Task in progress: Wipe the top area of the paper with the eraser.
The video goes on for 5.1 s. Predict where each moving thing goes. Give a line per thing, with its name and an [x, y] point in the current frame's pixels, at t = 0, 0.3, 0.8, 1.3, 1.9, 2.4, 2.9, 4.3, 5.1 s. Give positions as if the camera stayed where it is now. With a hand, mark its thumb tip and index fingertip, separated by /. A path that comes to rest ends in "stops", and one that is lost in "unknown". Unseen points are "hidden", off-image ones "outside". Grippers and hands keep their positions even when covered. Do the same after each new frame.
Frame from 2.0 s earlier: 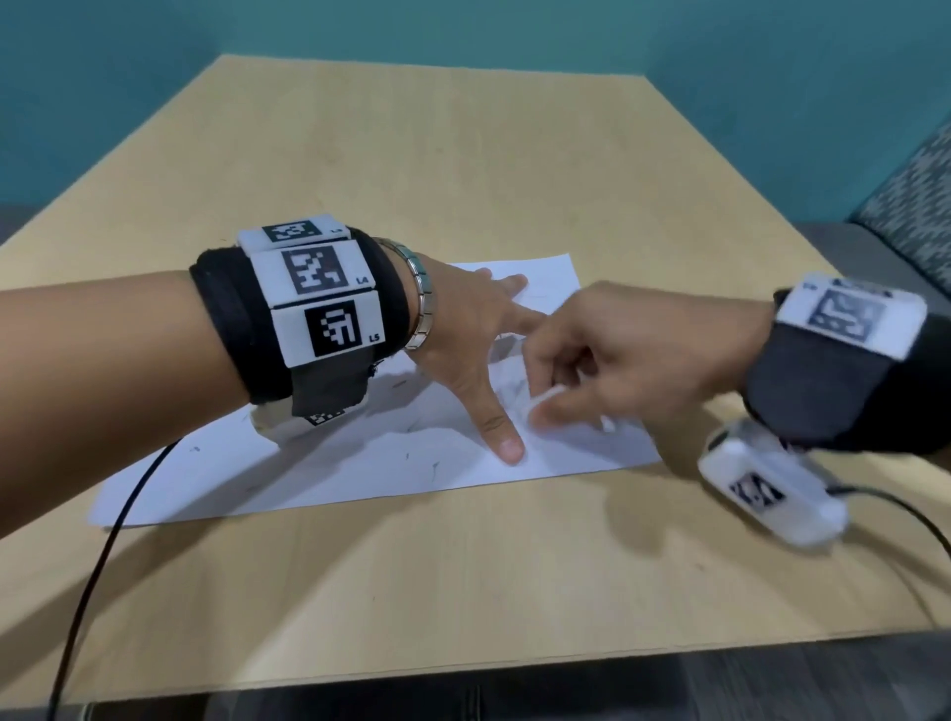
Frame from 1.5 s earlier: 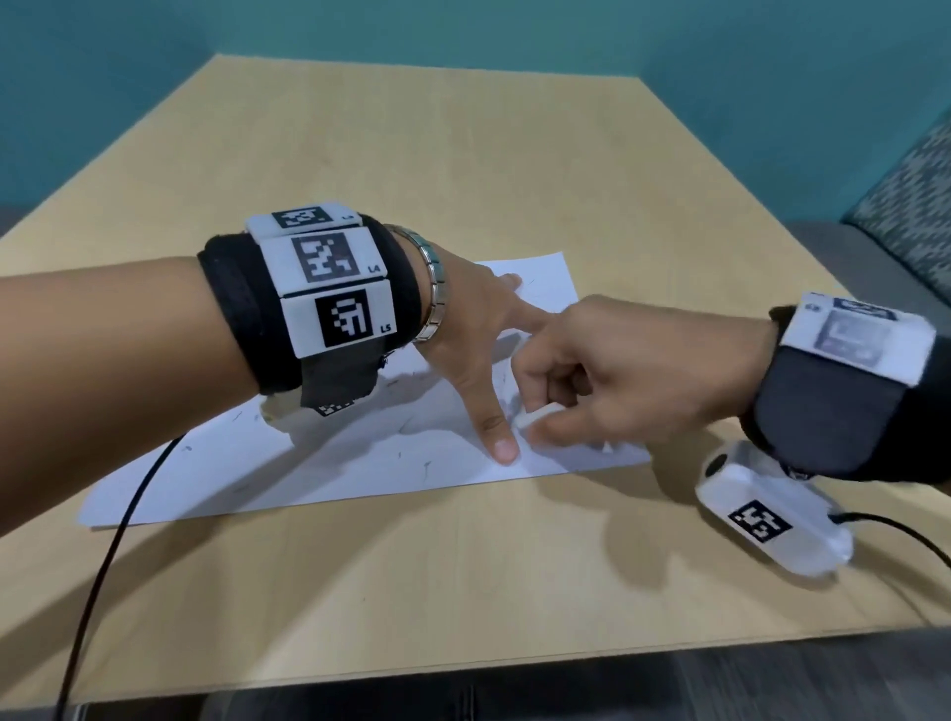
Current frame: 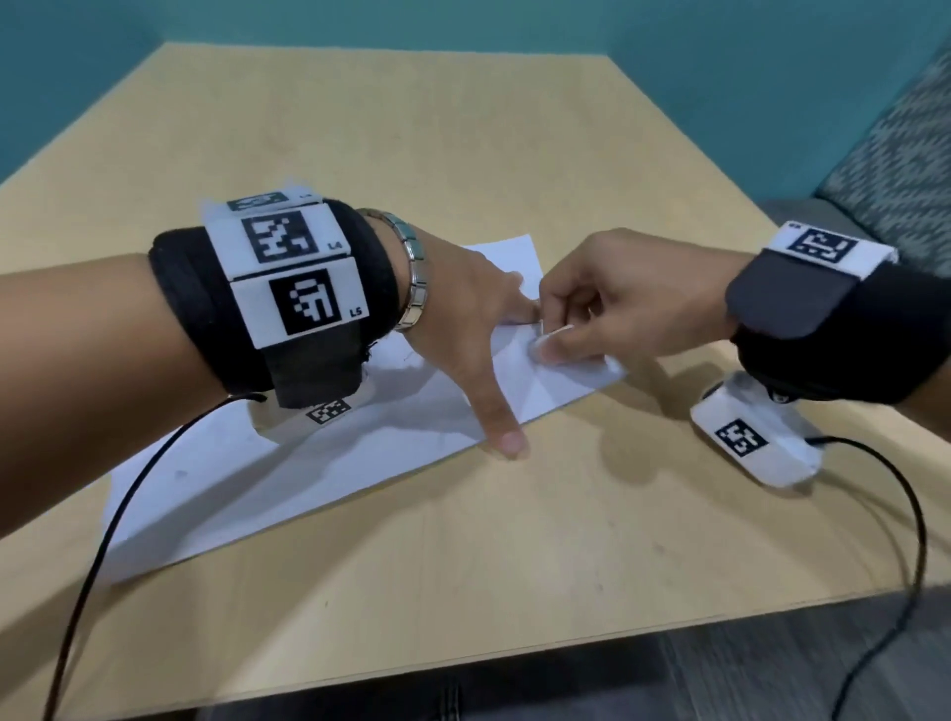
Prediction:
white sheet of paper: [357, 381] [340, 368] [345, 367] [345, 367] [345, 367] [345, 367] [345, 367] [355, 366] [348, 349]
small white eraser: [550, 339] [543, 354] [530, 378] [530, 394] [536, 391] [541, 406] [545, 398] [558, 367] [531, 303]
left hand: [527, 462]/[537, 349] [534, 439]/[553, 332] [512, 455]/[534, 360] [535, 454]/[542, 349] [542, 468]/[548, 354] [540, 468]/[536, 356] [535, 467]/[537, 363] [573, 458]/[525, 364] [421, 383]/[377, 307]
right hand: [534, 354]/[559, 353] [534, 362]/[559, 360] [514, 387]/[536, 382] [515, 403]/[539, 398] [524, 397]/[548, 394] [532, 416]/[555, 408] [538, 396]/[563, 392] [550, 380]/[577, 378] [519, 306]/[529, 311]

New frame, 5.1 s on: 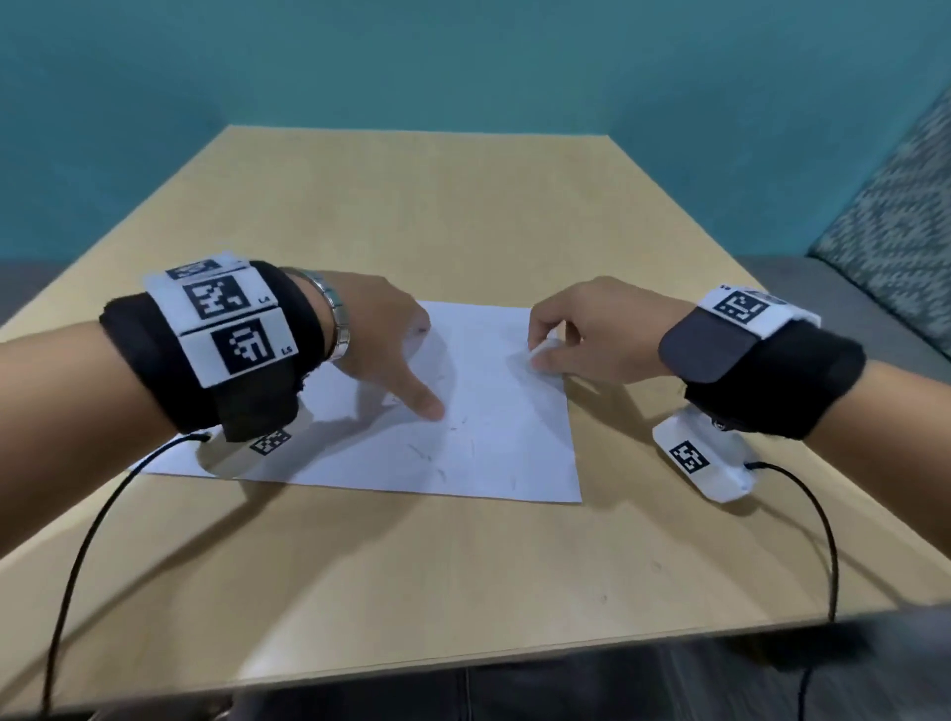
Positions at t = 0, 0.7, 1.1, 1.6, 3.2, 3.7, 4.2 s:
white sheet of paper: [383, 387] [428, 380] stops
small white eraser: [542, 349] [507, 376] [485, 419] [476, 427] [521, 413] [530, 392] [533, 399]
left hand: [447, 416]/[409, 351] [469, 491]/[513, 361] [473, 494]/[506, 387] unknown
right hand: [532, 352]/[540, 356] [486, 395]/[503, 395] [477, 422]/[496, 419] [466, 429]/[487, 427] [510, 429]/[526, 430] [516, 405]/[533, 409] [519, 412]/[544, 414]

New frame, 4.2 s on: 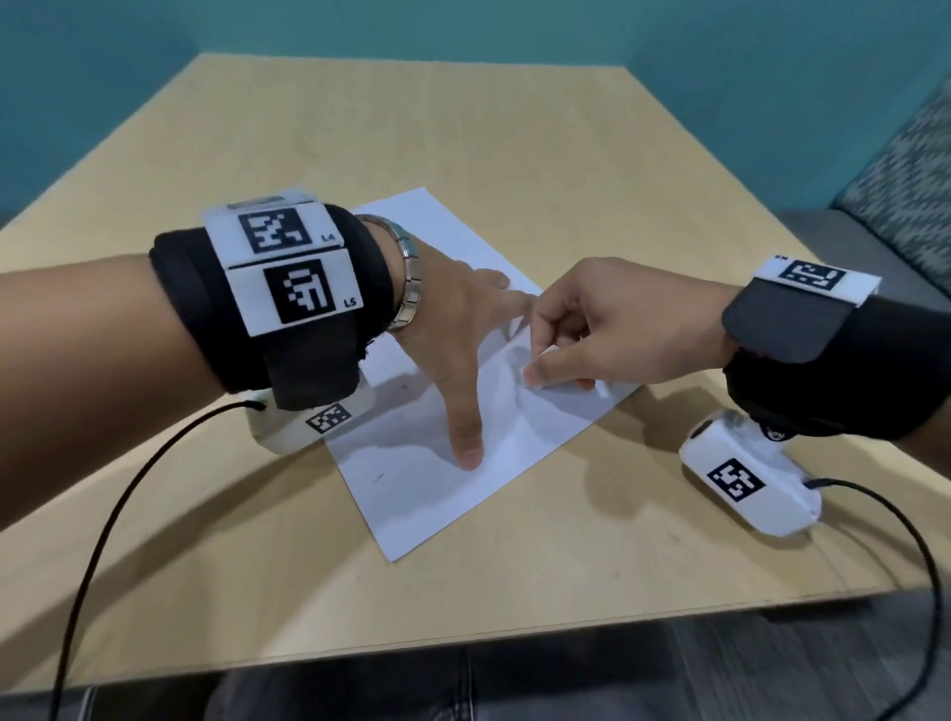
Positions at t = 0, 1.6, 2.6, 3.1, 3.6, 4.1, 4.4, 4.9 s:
white sheet of paper: [425, 342] [425, 342] [408, 319] stops
small white eraser: [541, 357] [561, 345] [539, 309] [530, 352] [527, 389] [543, 320] [544, 315] [549, 370]
left hand: [481, 470]/[540, 332] [511, 470]/[558, 327] [525, 442]/[547, 325] [527, 448]/[555, 352] [534, 455]/[551, 373] [523, 455]/[553, 328] [524, 452]/[555, 317] [525, 449]/[551, 314]
right hand: [526, 371]/[553, 374] [548, 367]/[569, 365] [520, 336]/[542, 337] [516, 367]/[533, 366] [511, 400]/[519, 407] [525, 342]/[532, 352] [534, 330]/[534, 344] [535, 382]/[549, 386]

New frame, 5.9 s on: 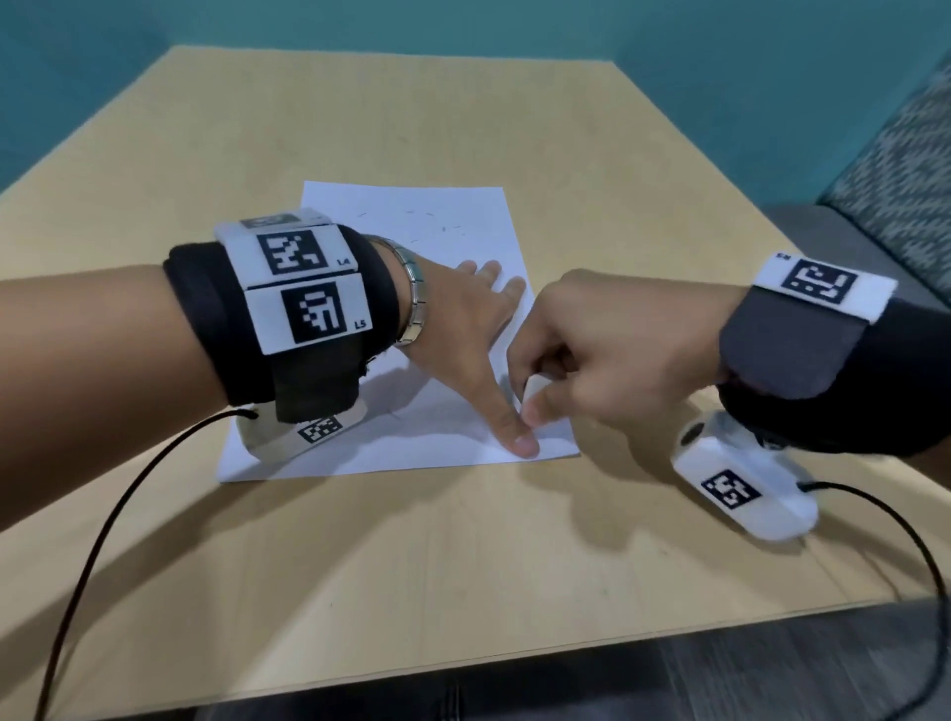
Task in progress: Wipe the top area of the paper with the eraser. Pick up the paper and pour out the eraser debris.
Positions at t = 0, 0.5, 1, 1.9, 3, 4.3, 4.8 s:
white sheet of paper: [401, 306] [402, 305] [402, 305] [402, 305] [402, 305] [410, 298] [251, 267]
small white eraser: [535, 391] [547, 342] [539, 370] [542, 289] [620, 313] [649, 322] hidden
left hand: [539, 450]/[534, 321] [533, 452]/[530, 287] [539, 461]/[536, 321] [511, 415]/[519, 290] [397, 233]/[352, 267] [264, 226]/[264, 224] [0, 169]/[5, 159]
right hand: [517, 407]/[534, 413] [530, 366]/[551, 367] [519, 390]/[535, 387] [526, 302]/[537, 309] [630, 304]/[634, 307] [505, 218]/[504, 201] [374, 165]/[366, 135]

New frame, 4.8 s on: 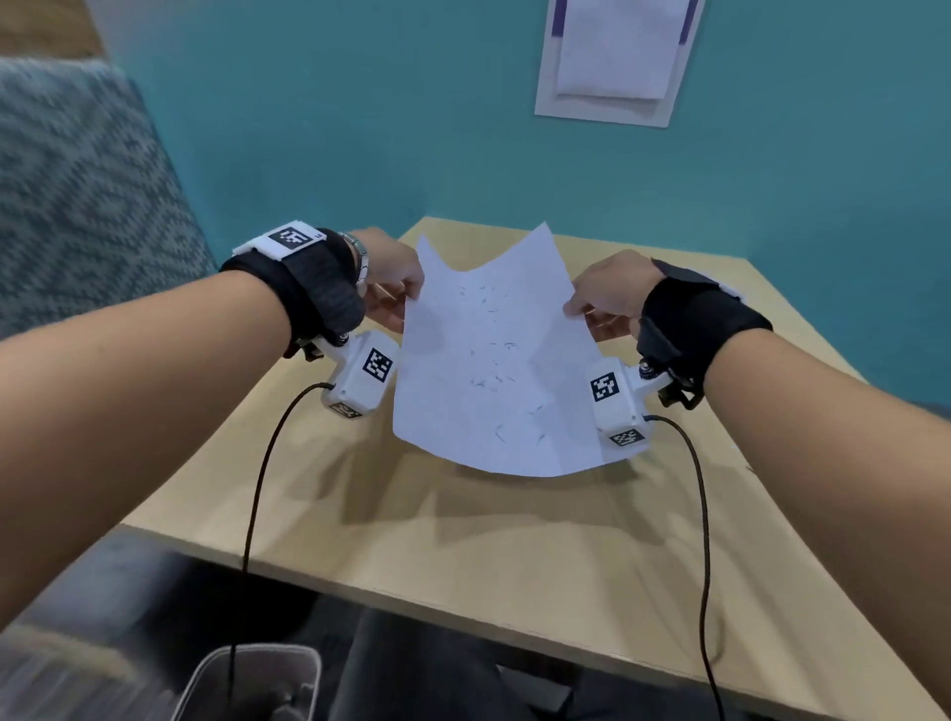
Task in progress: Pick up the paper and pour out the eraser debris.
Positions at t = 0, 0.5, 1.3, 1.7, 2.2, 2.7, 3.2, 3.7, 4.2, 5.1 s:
white sheet of paper: [498, 364] [136, 455] outside [165, 642] [180, 645] [184, 658] [187, 648] [192, 654] [173, 648] [171, 326]
left hand: [398, 295]/[403, 291] outside outside [78, 681]/[93, 660] [108, 716]/[111, 709] [125, 704]/outside [174, 627]/[189, 628] [211, 689]/[220, 694] outside [77, 345]/[99, 329]
right hand: [575, 319]/[578, 303] [241, 369]/[234, 359] [101, 601]/[82, 603] [244, 613]/[241, 617] [258, 629]/[248, 636] [260, 630]/[253, 641] [265, 622]/[259, 627] [269, 619]/[270, 621] [256, 624]/[252, 640] [326, 290]/[331, 312]

